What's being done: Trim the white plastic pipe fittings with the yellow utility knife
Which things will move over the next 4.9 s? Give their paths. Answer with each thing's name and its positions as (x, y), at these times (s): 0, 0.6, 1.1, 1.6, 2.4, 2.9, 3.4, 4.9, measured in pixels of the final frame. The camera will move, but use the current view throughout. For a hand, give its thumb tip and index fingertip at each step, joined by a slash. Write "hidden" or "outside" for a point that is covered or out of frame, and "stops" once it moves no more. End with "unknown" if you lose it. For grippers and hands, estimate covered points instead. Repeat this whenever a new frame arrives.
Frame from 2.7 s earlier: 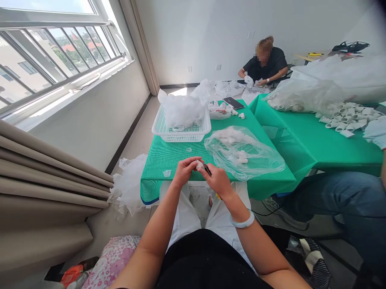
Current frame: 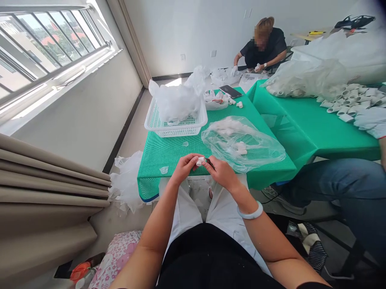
yellow and black utility knife: (213, 168) (212, 167) (215, 176) (219, 187) (210, 169) (217, 197) (218, 200) (208, 166)
white plastic pipe fitting: (201, 161) (200, 163) (199, 162) (200, 159) (201, 161) (197, 156) (194, 155) (191, 152)
left hand: (199, 157)/(204, 158) (198, 155)/(203, 161) (198, 155)/(201, 161) (204, 165)/(205, 157) (206, 165)/(205, 159) (199, 161)/(197, 153) (193, 156)/(195, 147) (189, 149)/(189, 147)
right hand: (203, 162)/(208, 168) (202, 163)/(208, 167) (202, 164)/(207, 170) (205, 159)/(210, 167) (202, 163)/(208, 171) (200, 156)/(204, 161) (196, 158)/(203, 163) (198, 136)/(200, 136)

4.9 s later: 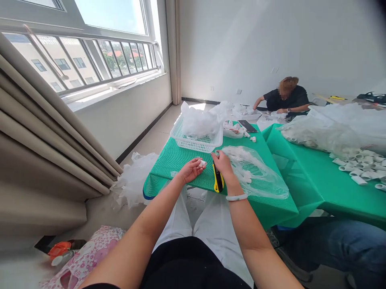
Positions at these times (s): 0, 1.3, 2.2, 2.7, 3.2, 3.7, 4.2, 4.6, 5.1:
yellow and black utility knife: (217, 176) (219, 184) stops
white plastic pipe fitting: (203, 164) (200, 162) (210, 168) (198, 172) (206, 176) (217, 180) (219, 179) (238, 181) (202, 174)
small translucent plastic bag: hidden (197, 119) (196, 163) (196, 165) (197, 165) (194, 174) (201, 172) stops
left hand: (201, 161)/(201, 160) (192, 124)/(192, 126) (182, 170)/(191, 166) (181, 172)/(188, 164) (197, 160)/(198, 159) (190, 170)/(192, 171) (186, 171)/(185, 171) (191, 174)/(190, 170) (187, 172)/(187, 166)
right hand: (212, 153)/(213, 154) (203, 161)/(200, 161) (215, 169)/(212, 167) (197, 169)/(195, 169) (196, 173)/(193, 173) (221, 178)/(213, 176) (223, 176)/(217, 175) (240, 179)/(231, 177) (221, 177)/(208, 167)

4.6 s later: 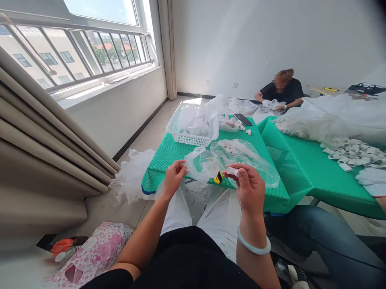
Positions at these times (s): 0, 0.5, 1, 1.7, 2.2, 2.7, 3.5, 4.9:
white plastic pipe fitting: (232, 171) (199, 167) hidden hidden hidden hidden hidden hidden
small translucent plastic bag: (201, 165) (199, 165) (210, 167) (157, 186) (134, 160) hidden hidden hidden
white plastic pipe fitting: hidden hidden hidden hidden hidden hidden (242, 164) (203, 159)
left hand: (188, 167)/(187, 163) (184, 166)/(184, 160) (202, 176)/(204, 173) (154, 198)/(152, 178) (123, 156)/(128, 154) (141, 168)/(142, 164) (235, 174)/(239, 174) (203, 157)/(202, 157)
right hand: (234, 169)/(226, 167) (217, 169)/(204, 160) (214, 163)/(213, 156) (164, 178)/(162, 176) (137, 156)/(133, 152) (146, 165)/(143, 164) (244, 169)/(240, 162) (204, 163)/(199, 160)

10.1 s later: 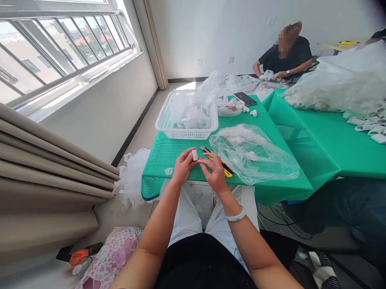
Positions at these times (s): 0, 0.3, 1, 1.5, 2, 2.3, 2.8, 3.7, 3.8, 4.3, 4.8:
yellow and black utility knife: (221, 164) (221, 164) (208, 156) (217, 189) (221, 192) (221, 192) (218, 185) (215, 178) stops
white plastic pipe fitting: (195, 155) (197, 156) (197, 156) (199, 158) (206, 166) (206, 166) (206, 166) (206, 167) (206, 166) (206, 168) (206, 169)
left hand: (194, 152)/(195, 148) (199, 156)/(196, 154) (197, 158)/(197, 151) (200, 160)/(203, 156) (207, 167)/(207, 162) (207, 167)/(210, 162) (205, 166)/(210, 160) (205, 163)/(209, 163) (205, 162)/(209, 163) (206, 161)/(210, 165) (206, 161)/(209, 168)
right hand: (203, 164)/(198, 162) (199, 164)/(194, 159) (207, 156)/(207, 155) (212, 168)/(208, 166) (208, 168)/(215, 176) (208, 168)/(213, 176) (208, 169)/(211, 178) stops

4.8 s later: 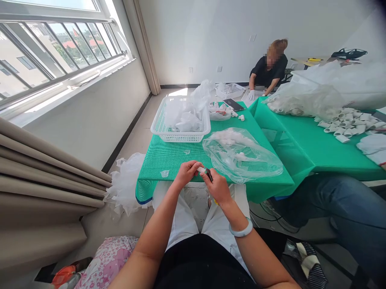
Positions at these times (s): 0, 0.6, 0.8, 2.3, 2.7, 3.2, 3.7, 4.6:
yellow and black utility knife: (210, 177) (212, 188) (212, 185) (211, 177) (216, 186) (216, 186) (216, 184) (215, 184)
left hand: (201, 163)/(204, 169) (200, 164)/(203, 168) (200, 164)/(202, 168) (200, 166)/(203, 160) (201, 169)/(202, 165) (202, 167)/(203, 162) (204, 171)/(205, 167) (200, 166)/(204, 166)

